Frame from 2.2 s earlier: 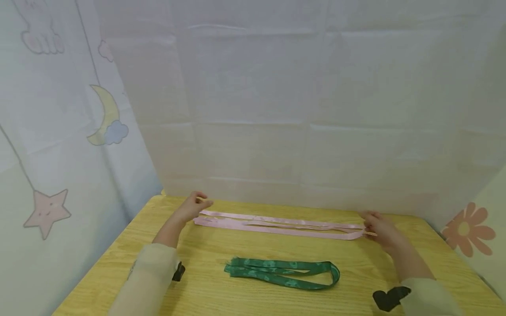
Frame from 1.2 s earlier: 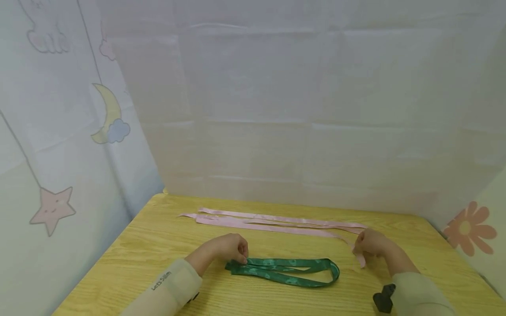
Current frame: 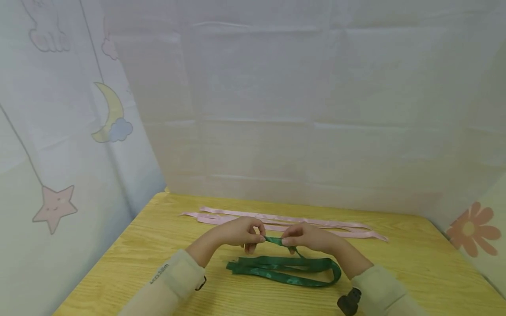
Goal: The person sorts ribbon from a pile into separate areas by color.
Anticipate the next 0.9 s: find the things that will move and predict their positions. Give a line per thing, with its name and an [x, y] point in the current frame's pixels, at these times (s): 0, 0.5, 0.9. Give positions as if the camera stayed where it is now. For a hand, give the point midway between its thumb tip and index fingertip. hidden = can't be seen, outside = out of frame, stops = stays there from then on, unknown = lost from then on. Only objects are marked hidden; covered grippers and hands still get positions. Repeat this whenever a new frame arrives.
green satin ribbon: [300, 255] [301, 238] [305, 239]
left hand: [270, 243] [251, 235] [231, 214]
right hand: [288, 245] [313, 245] [328, 249]

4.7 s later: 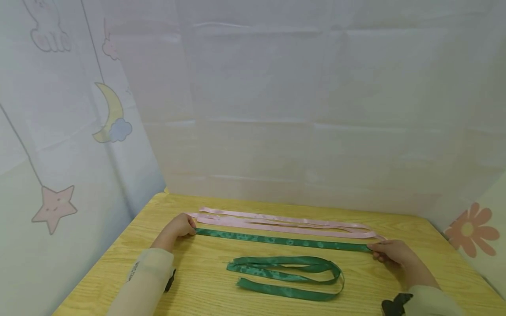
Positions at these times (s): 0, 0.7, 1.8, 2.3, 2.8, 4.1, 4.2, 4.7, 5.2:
green satin ribbon: [300, 260] [300, 260] [300, 260] [300, 260] [302, 261] [301, 251] [299, 250] [289, 246] [287, 245]
left hand: [198, 233] [198, 232] [224, 217] [249, 261] [243, 266] [200, 234] [199, 234] [191, 234] [191, 233]
right hand: [377, 251] [377, 252] [358, 222] [324, 256] [327, 267] [368, 263] [372, 263] [394, 261] [397, 258]

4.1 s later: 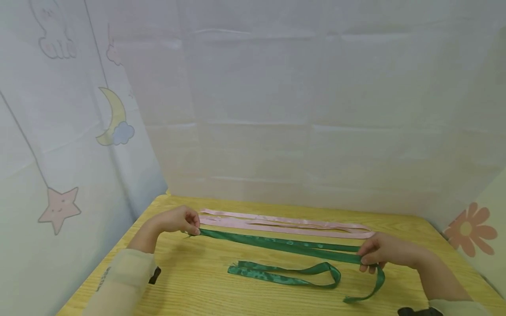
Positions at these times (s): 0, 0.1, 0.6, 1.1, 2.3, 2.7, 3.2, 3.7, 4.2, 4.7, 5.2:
green satin ribbon: [300, 251] [299, 250] [289, 246] [287, 245] stops
left hand: [202, 234] [201, 234] [193, 235] [193, 233] [192, 238] [192, 238] [192, 238] [192, 238] [192, 238] [191, 236] [226, 228]
right hand: [367, 262] [371, 262] [392, 260] [396, 257] [389, 260] [388, 262] [387, 262] [387, 260] stops

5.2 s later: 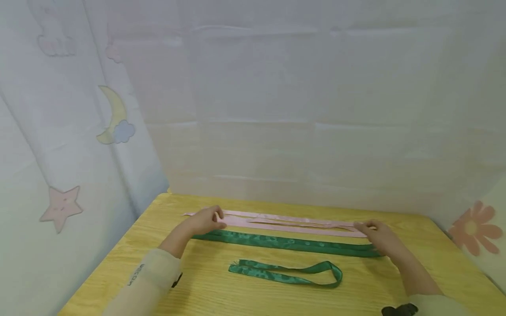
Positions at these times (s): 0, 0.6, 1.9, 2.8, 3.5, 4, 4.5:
green satin ribbon: [296, 280] [297, 280] [308, 254] [296, 250] [288, 251] stops
left hand: [227, 227] [254, 267] [223, 239] [198, 244] [191, 241] stops

